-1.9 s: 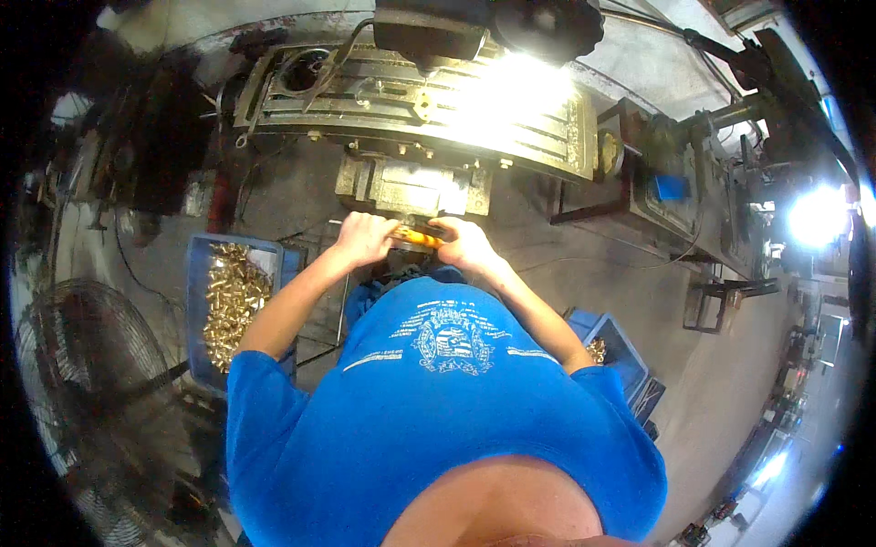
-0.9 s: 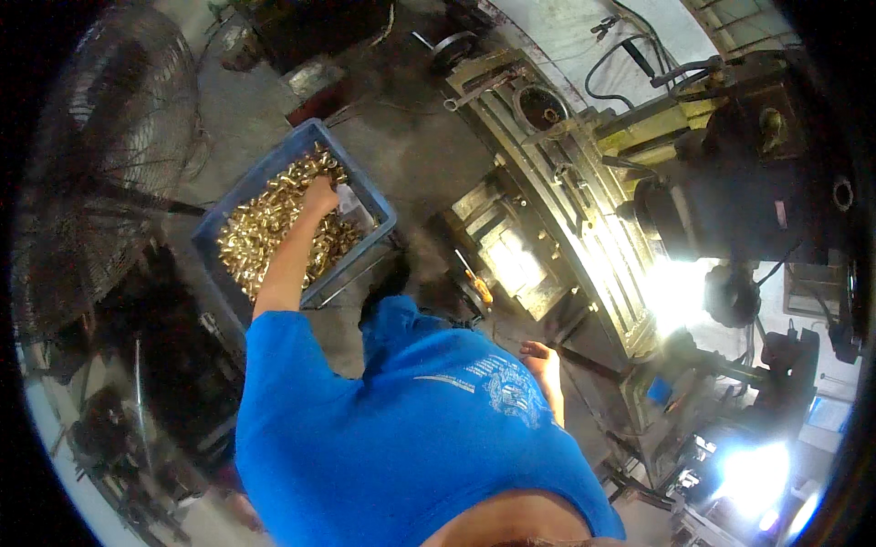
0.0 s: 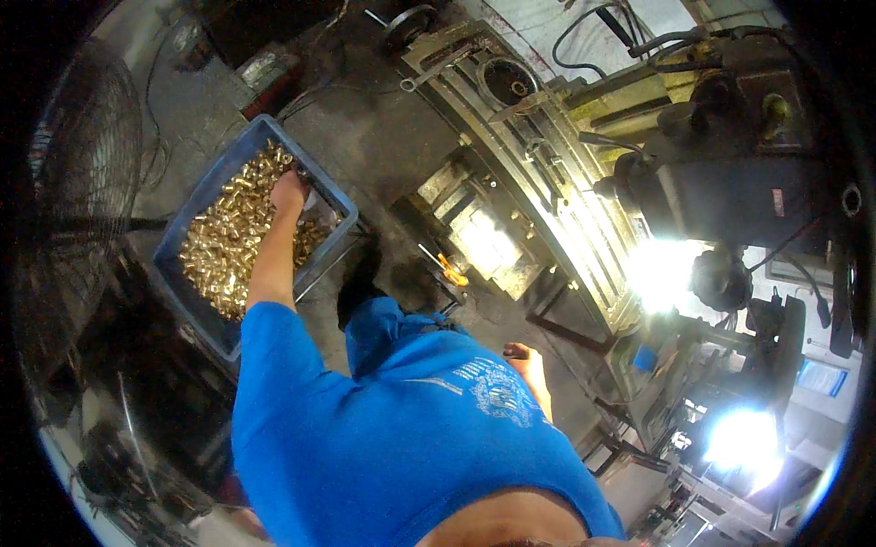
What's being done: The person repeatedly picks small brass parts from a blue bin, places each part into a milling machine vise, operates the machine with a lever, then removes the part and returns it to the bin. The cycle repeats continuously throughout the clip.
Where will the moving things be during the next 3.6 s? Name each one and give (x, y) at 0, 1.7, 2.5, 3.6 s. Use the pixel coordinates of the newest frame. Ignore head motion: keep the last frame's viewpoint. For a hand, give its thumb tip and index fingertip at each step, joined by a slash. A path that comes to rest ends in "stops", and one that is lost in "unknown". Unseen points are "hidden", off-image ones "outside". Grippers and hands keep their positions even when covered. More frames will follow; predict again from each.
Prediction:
long black machine feed lever: (766, 354) (766, 354) hidden (614, 339)
small brass fitting: (296, 172) (565, 186) (556, 196) (553, 189)
short dark metal rod tool: (515, 353) (521, 374) hidden hidden
left hand: (304, 185)/(294, 180) (561, 199)/(559, 196) (570, 210)/(542, 199) (564, 199)/(533, 189)
right hand: (509, 363)/(508, 345) (513, 386)/(524, 365) unknown

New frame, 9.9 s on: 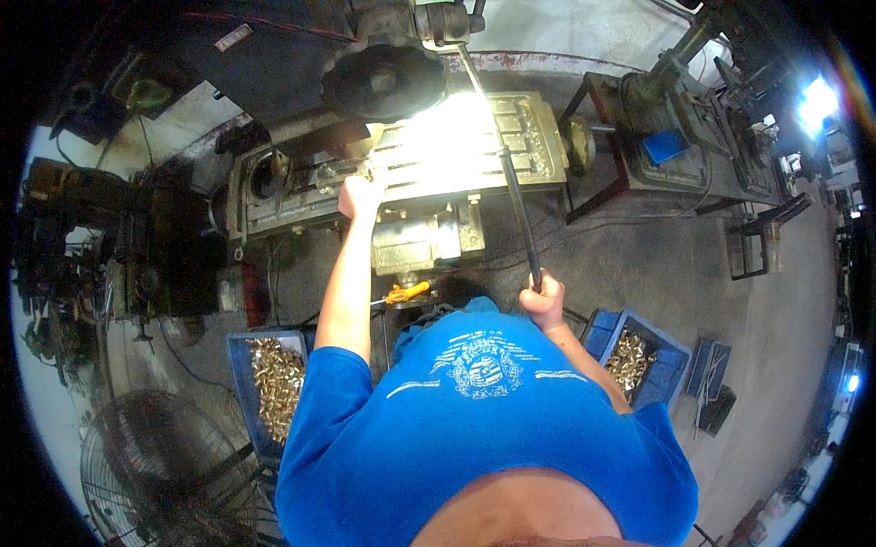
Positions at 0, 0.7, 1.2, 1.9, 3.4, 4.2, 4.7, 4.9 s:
yellow-handled hand tool: (407, 291) (407, 291) (407, 291) hidden (477, 269) (450, 264) (440, 234) (439, 277)
long black machine feed lever: (513, 183) (570, 149) outside stops
small brass fitting: (368, 174) (371, 170) (373, 169) (528, 276) (397, 282) (412, 268) hidden hidden
left hand: (383, 167)/(367, 188) (386, 167)/(370, 187) (386, 165)/(380, 165) (515, 282)/(519, 271) (398, 278)/(389, 279) (425, 282)/(425, 252) (409, 256)/(407, 229) (417, 288)/(422, 266)
right hand: (526, 290)/(532, 290) (670, 373)/(639, 361) (606, 336)/(590, 313) (524, 299)/(518, 278) (491, 293)/(495, 279) (452, 285)/(457, 277) (445, 261)/(451, 253) (454, 294)/(445, 278)

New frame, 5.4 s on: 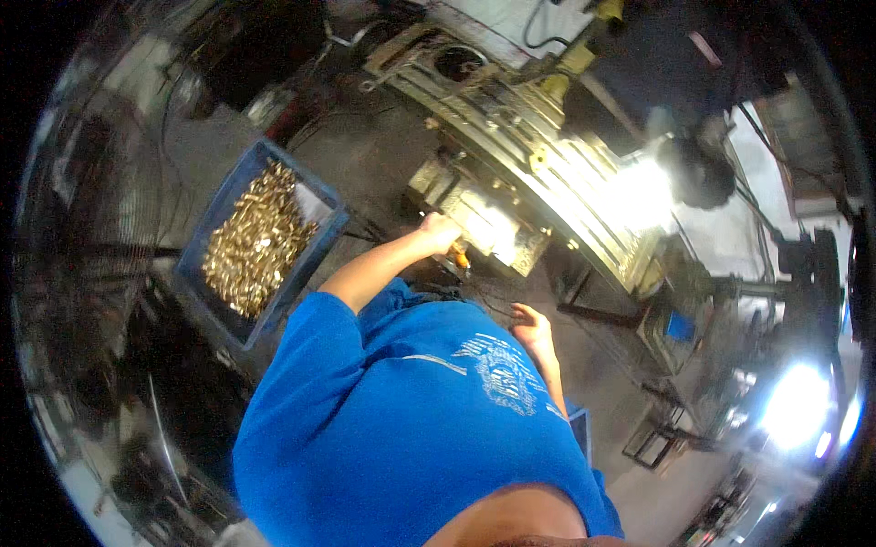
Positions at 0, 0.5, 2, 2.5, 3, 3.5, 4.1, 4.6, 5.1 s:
small brass fitting: hidden hidden (268, 170) (381, 188) (510, 236) (522, 253) (518, 191) (537, 148) (537, 150)
short dark metal rod tool: (517, 316) (546, 320) (533, 340) (526, 308) (515, 259) (527, 260) (548, 303) (529, 342) (553, 354)
left hand: (444, 245)/(444, 241) (296, 210)/(289, 204) (281, 179)/(278, 177) (369, 180)/(382, 177) (502, 219)/(516, 229) (516, 257)/(524, 249) (522, 195)/(525, 191) (537, 160)/(537, 153) (541, 159)/(535, 155)
right hand: (514, 329)/(513, 306) (543, 329)/(539, 311) (526, 350)/(527, 331) (507, 307)/(501, 272) (519, 280)/(512, 235) (521, 279)/(523, 240) (553, 312)/(554, 287) (538, 360)/(539, 341) (551, 362)/(555, 340)

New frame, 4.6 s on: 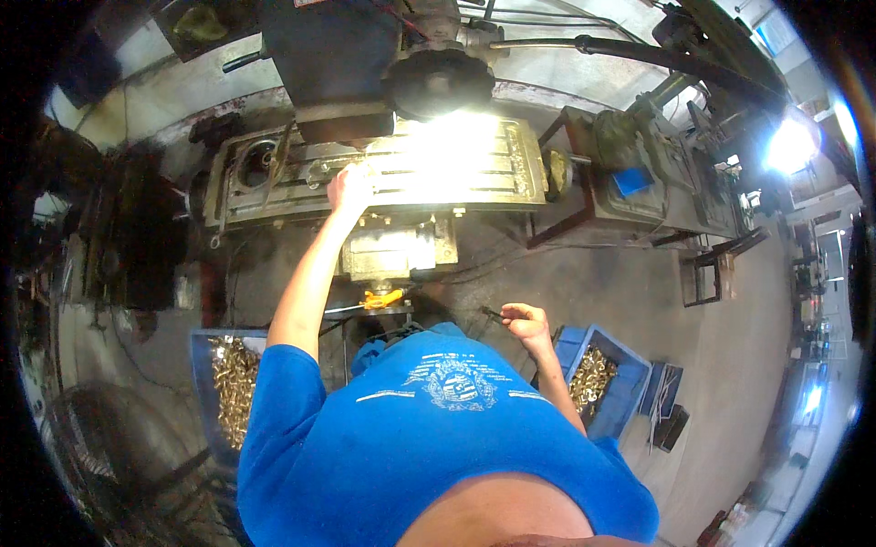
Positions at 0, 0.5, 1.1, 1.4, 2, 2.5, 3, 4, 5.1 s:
long black machine feed lever: (641, 52) (641, 52) (664, 66) (622, 146) (564, 207) (537, 208) (517, 208) (506, 208) (504, 207)
short dark metal rod tool: (494, 316) (521, 311) hidden hidden hidden hidden hidden hidden hidden
left hand: (373, 176)/(370, 170) (376, 173)/(370, 173) (385, 170)/(366, 188) (381, 172)/(362, 190) (380, 169)/(363, 190) (378, 168)/(361, 191) stops

